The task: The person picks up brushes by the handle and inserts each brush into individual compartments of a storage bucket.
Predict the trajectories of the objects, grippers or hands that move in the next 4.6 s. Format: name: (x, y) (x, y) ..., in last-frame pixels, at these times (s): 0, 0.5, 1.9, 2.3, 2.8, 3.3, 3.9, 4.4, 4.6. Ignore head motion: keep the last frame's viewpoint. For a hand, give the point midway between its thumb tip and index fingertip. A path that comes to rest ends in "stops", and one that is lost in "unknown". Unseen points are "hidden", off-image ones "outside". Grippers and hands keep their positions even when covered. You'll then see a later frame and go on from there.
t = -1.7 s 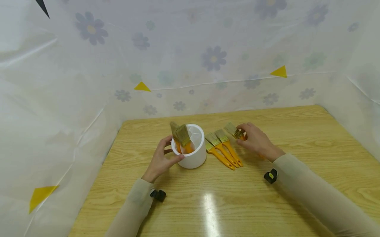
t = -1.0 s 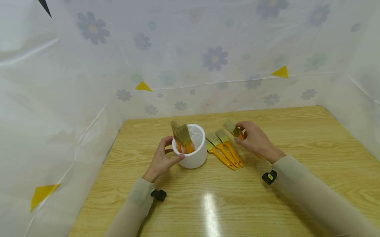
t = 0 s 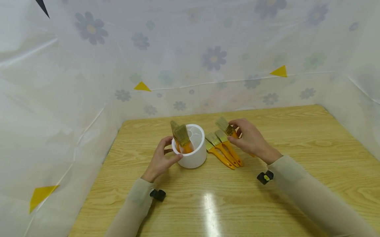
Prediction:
orange-handled paintbrush: (233, 133) (228, 131) (214, 126) (211, 124) (207, 123) (204, 122) (197, 121) (193, 120) hidden
right hand: (230, 131) (225, 129) (211, 124) (208, 122) (204, 121) (201, 121) (196, 119) (190, 118) unknown

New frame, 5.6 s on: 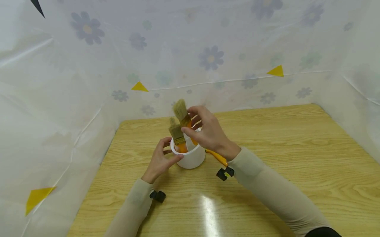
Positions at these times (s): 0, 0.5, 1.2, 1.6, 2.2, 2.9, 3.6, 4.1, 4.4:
orange-handled paintbrush: (187, 123) (188, 126) (188, 127) (188, 130) (190, 132) (190, 137) (190, 140) stops
right hand: (186, 120) (186, 124) (187, 125) (188, 127) (190, 132) (191, 135) (191, 140) stops

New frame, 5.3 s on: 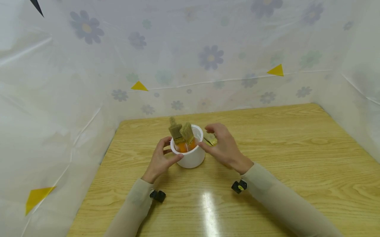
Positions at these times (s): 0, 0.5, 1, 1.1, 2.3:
right hand: (203, 137) (210, 136) (216, 134) (217, 134) (223, 132)

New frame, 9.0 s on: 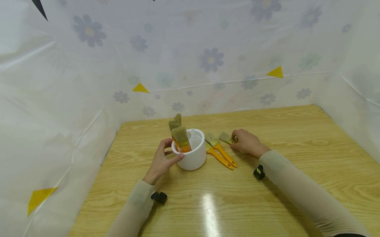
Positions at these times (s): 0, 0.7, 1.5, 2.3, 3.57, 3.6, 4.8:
orange-handled paintbrush: (233, 142) (233, 141) (234, 140) (233, 136) (228, 133) (228, 133) (224, 131)
right hand: (233, 143) (233, 143) (234, 140) (232, 136) (226, 131) (226, 131) (220, 130)

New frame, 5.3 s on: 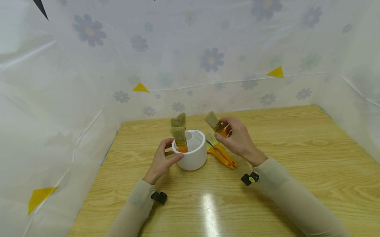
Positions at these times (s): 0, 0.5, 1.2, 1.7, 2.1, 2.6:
orange-handled paintbrush: (221, 130) (219, 128) (213, 126) (210, 123) (206, 122) hidden
right hand: (218, 129) (216, 127) (211, 124) (208, 121) (204, 120) unknown

